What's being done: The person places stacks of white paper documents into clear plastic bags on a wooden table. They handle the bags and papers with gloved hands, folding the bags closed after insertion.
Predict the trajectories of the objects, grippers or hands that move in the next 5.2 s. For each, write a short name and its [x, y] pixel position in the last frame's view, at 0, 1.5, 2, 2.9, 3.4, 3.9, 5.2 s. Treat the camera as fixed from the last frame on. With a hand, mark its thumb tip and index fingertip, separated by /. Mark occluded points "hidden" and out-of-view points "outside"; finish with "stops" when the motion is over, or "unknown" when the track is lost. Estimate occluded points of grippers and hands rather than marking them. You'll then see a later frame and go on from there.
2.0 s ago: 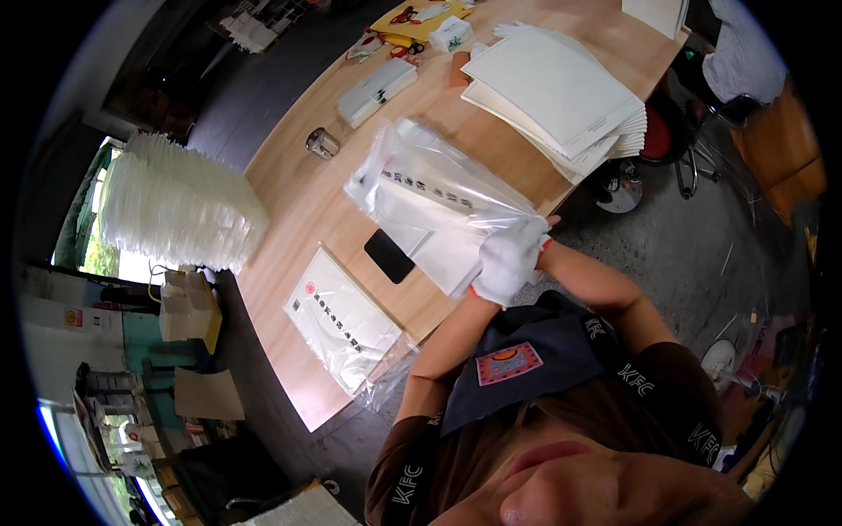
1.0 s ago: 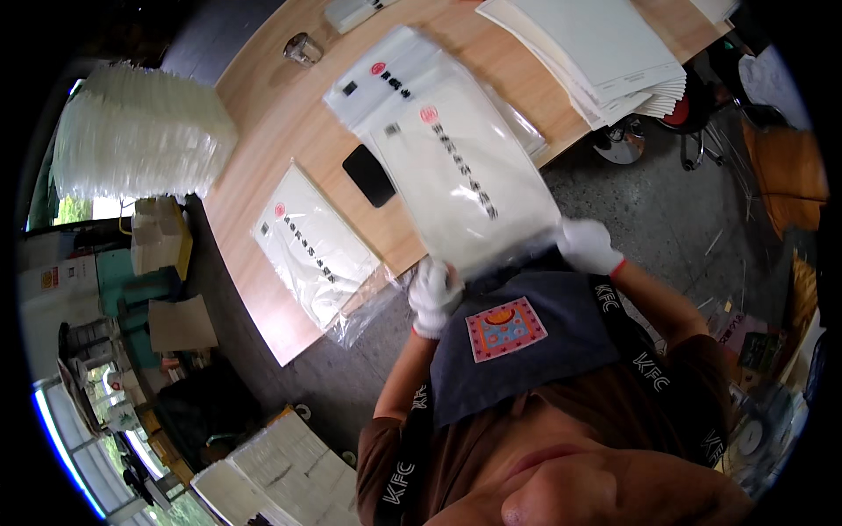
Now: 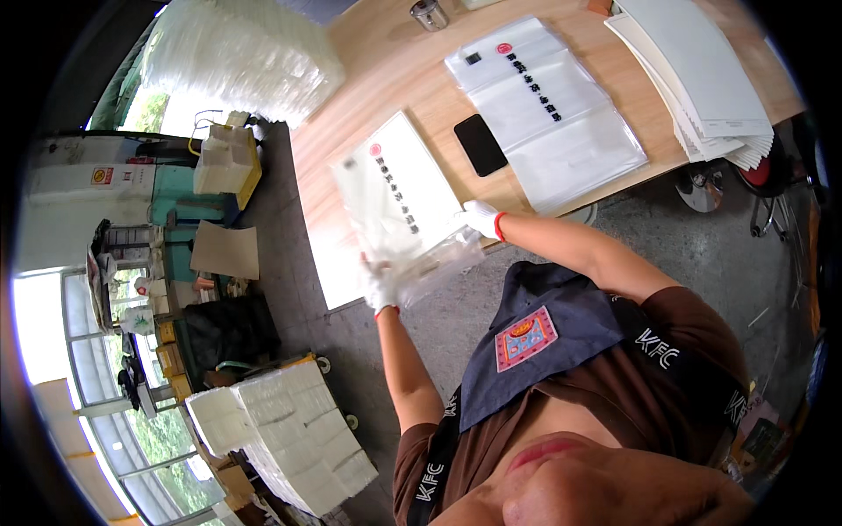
clear printed plastic bag: [397, 200] [425, 194] stops
white paper document stack: [395, 192] [419, 188] stops
clear printed plastic bag: [546, 112] [577, 115] [586, 109] [598, 111] [594, 128] [576, 109] [573, 171]
white paper document stack: [684, 59] [684, 59] [684, 59] [649, 133] [618, 169] [584, 140] [566, 159]
left hand: [389, 275]/[379, 266] [549, 78]/[549, 73] [624, 155]/[631, 146] [631, 165]/[632, 146] [583, 111]/[592, 93] [632, 191]/[655, 178] [510, 282]/[507, 274]
right hand: [449, 226]/[448, 224] [605, 151]/[608, 160] [620, 173]/[613, 165] [696, 178]/[691, 158] [669, 214]/[678, 209] [602, 164]/[593, 156] [650, 275]/[656, 277]

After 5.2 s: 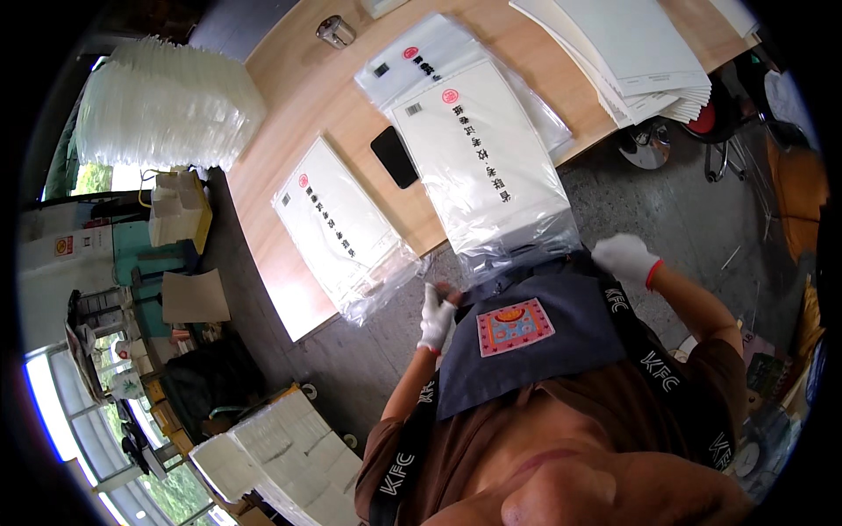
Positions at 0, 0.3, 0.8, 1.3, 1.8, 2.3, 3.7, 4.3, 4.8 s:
clear printed plastic bag: [484, 168] [456, 168] [332, 233] stops
white paper document stack: [479, 155] [454, 160] [327, 223] stops
clear printed plastic bag: [445, 79] [445, 79] [445, 79] [461, 116] [473, 111] [475, 110] [508, 86] [501, 111] [464, 123]
white paper document stack: hidden hidden [625, 39] [625, 39] [625, 39] [625, 39] [628, 23] [591, 108] [539, 153]
left hand: [453, 287]/[450, 280] [429, 242]/[415, 235] [343, 292]/[324, 286] [480, 167]/[471, 154] [491, 145]/[490, 143] [437, 76]/[432, 64] [562, 105]/[560, 96] [562, 165]/[551, 128] [465, 105]/[467, 73]
right hand: [594, 248]/[602, 248] [533, 206]/[523, 203] [390, 244]/[396, 244] [478, 243]/[479, 244] [508, 165]/[501, 168] [517, 122]/[521, 128] [623, 90]/[620, 77] [601, 137]/[592, 120] [591, 191]/[597, 181]

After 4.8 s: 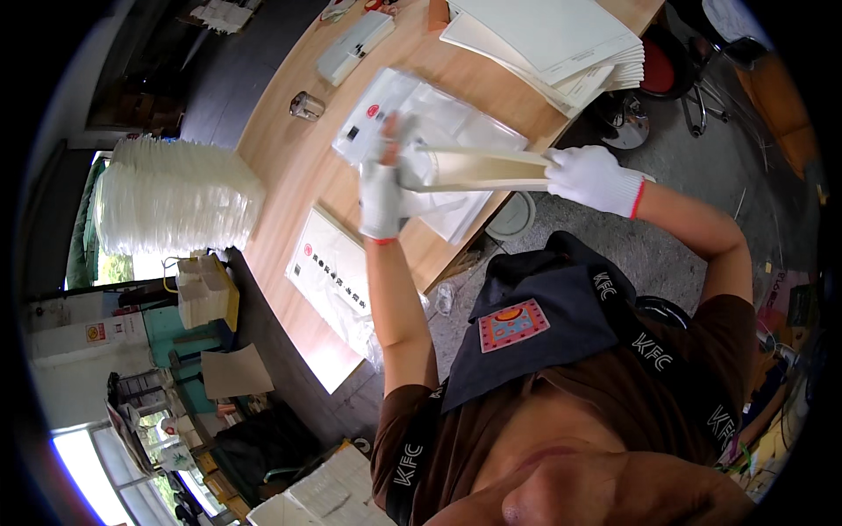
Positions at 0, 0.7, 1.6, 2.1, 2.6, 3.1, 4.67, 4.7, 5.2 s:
clear printed plastic bag: [414, 164] [411, 167] [449, 202] [415, 217] [345, 283] stops
white paper document stack: [493, 170] [460, 189] [449, 197] [412, 209] [341, 275] stops
clear printed plastic bag: hidden hidden [399, 150] [399, 150] [399, 150] [420, 155] stops
white paper document stack: hidden hidden [537, 28] [537, 28] [537, 28] [537, 28] [547, 22] [548, 20] [533, 115]
left hand: [412, 149]/[410, 120] [496, 184]/[500, 164] [475, 297]/[469, 296] [418, 290]/[405, 285] [373, 341]/[354, 336] [472, 180]/[467, 178] [493, 121]/[492, 114] [498, 119]/[497, 110] [474, 154]/[479, 141]
right hand: [555, 189]/[559, 177] [502, 213]/[493, 191] [562, 221]/[574, 223] [498, 218]/[488, 216] [407, 288]/[412, 284] [484, 261]/[485, 264] [557, 82]/[552, 72] [557, 80]/[553, 70] [583, 126]/[572, 114]

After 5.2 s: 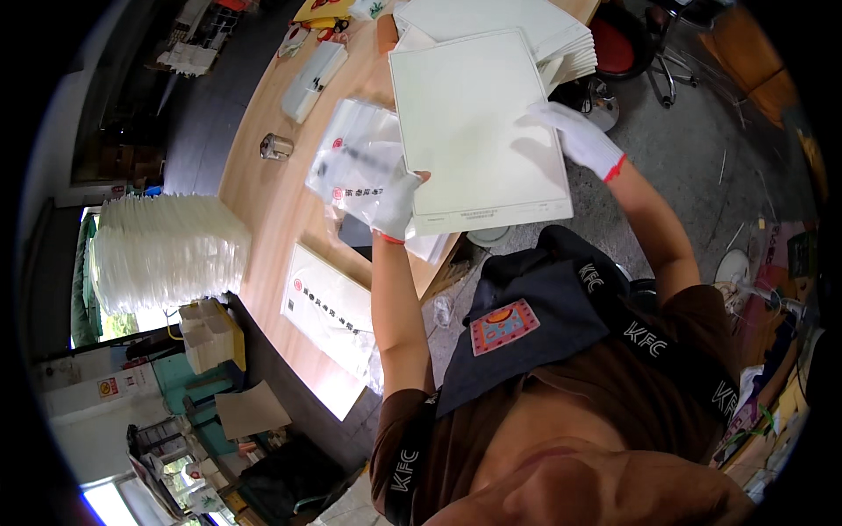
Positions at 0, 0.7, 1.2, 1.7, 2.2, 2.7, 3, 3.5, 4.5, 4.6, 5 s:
clear printed plastic bag: [368, 191] [341, 233] [320, 222] [372, 180] [402, 212] [415, 222] [425, 221] [325, 319] [338, 319] stops
white paper document stack: [479, 129] [434, 198] [418, 193] [406, 174] [428, 224] [416, 217] [420, 213] [317, 314] [331, 314] stops
clear printed plastic bag: hidden hidden hidden hidden [342, 193] [342, 193] [342, 193] [342, 193] [360, 198] [364, 190] [364, 210]
left hand: [433, 176]/[437, 161] [404, 231]/[385, 183] [423, 205]/[430, 178] [475, 206]/[487, 175] [444, 274]/[441, 271] [458, 313]/[450, 315] [441, 296]/[449, 293] [343, 377]/[345, 373] [434, 191]/[435, 188] [432, 184]/[437, 184] [361, 173]/[355, 163]
right hand: [534, 128]/[522, 117] [495, 198]/[502, 183] [452, 203]/[464, 195] [424, 182]/[416, 172] [499, 198]/[502, 188] [530, 227]/[542, 224] [525, 197]/[526, 202] [383, 297]/[395, 293] [460, 220]/[463, 225] [449, 182]/[453, 183] [459, 164]/[471, 157]

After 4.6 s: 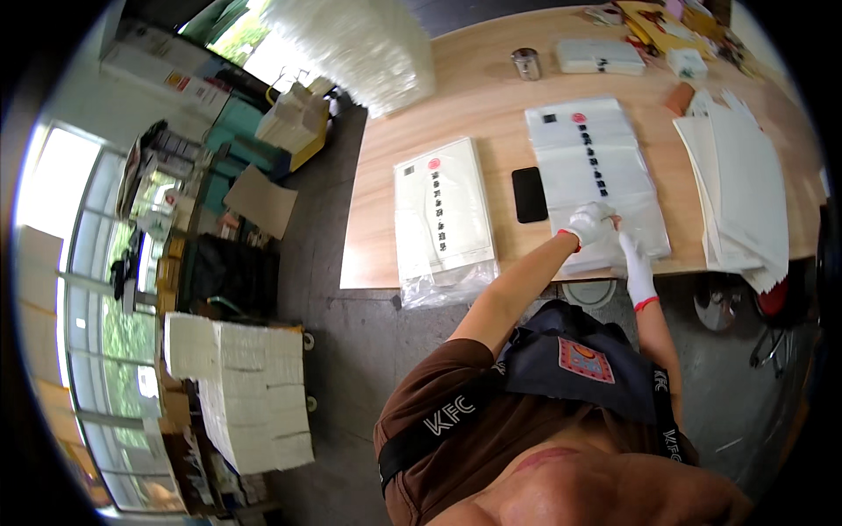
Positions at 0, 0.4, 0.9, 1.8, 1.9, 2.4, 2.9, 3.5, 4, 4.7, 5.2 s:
clear printed plastic bag: [595, 181] [581, 193] [626, 204] [603, 159] [567, 156] [616, 173] [634, 219] [592, 191] [599, 186] [583, 254] [571, 249]
white paper document stack: [747, 178] [747, 178] [747, 178] [747, 178] [747, 178] [733, 201] [707, 219] [633, 255] [610, 219] [582, 248] [573, 238]
left hand: [606, 223]/[607, 226] [583, 161]/[584, 150] [650, 263]/[663, 261] [599, 236]/[607, 222] [586, 225]/[593, 212] [674, 205]/[679, 205] [657, 298]/[673, 248] [615, 270]/[627, 241] [632, 253]/[645, 240] [520, 340]/[508, 340] [516, 301]/[519, 298]
right hand: [616, 235]/[613, 238] [630, 231]/[639, 236] [620, 217]/[623, 207] [646, 245]/[641, 235] [692, 234]/[691, 221] [687, 259]/[694, 244] [681, 258]/[682, 247] [650, 270]/[653, 264] [609, 249]/[615, 228] [618, 351]/[629, 352] [635, 298]/[635, 308]

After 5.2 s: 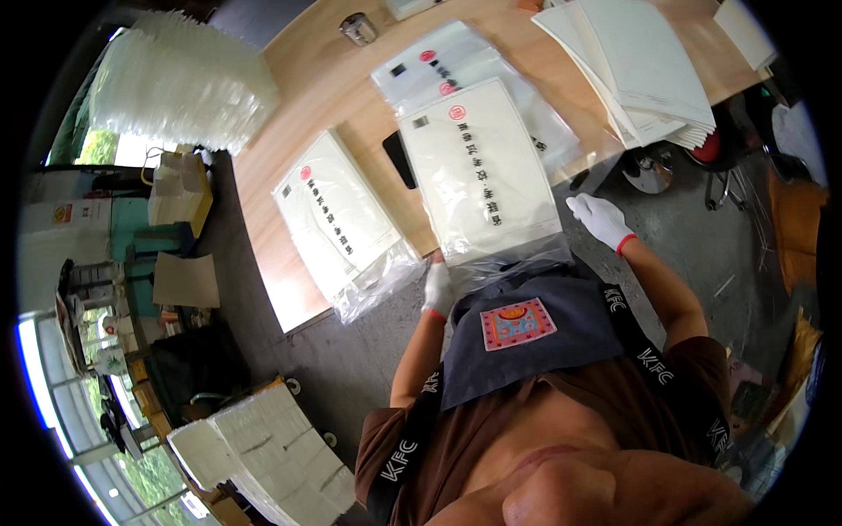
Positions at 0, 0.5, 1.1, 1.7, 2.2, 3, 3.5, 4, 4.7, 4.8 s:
clear printed plastic bag: [484, 184] [325, 220] [346, 219] stops
white paper document stack: [482, 172] [317, 209] [342, 211] stops
clear printed plastic bag: [507, 125] [507, 125] [507, 125] [496, 128] [499, 128] [516, 137] [537, 156] [489, 118] [463, 115] [479, 125]
white paper document stack: [645, 63] [645, 63] [645, 63] [645, 63] [645, 63] [645, 63] [645, 63] [653, 64] [586, 138] [591, 136]
left hand: [449, 255]/[452, 251] [314, 290]/[312, 283] [474, 205]/[469, 186] [556, 144]/[545, 134] [554, 148]/[549, 150] [539, 148]/[541, 145] [589, 181]/[604, 171] [517, 146]/[520, 136] [531, 149]/[532, 130] [560, 179]/[552, 139]
right hand: [569, 209]/[573, 218] [399, 230]/[407, 233] [517, 251]/[514, 254] [584, 218]/[580, 222] [580, 173]/[572, 177] [582, 174]/[590, 178] [552, 188]/[553, 175] [616, 109]/[614, 98] [637, 164]/[629, 151] [615, 164]/[603, 146]

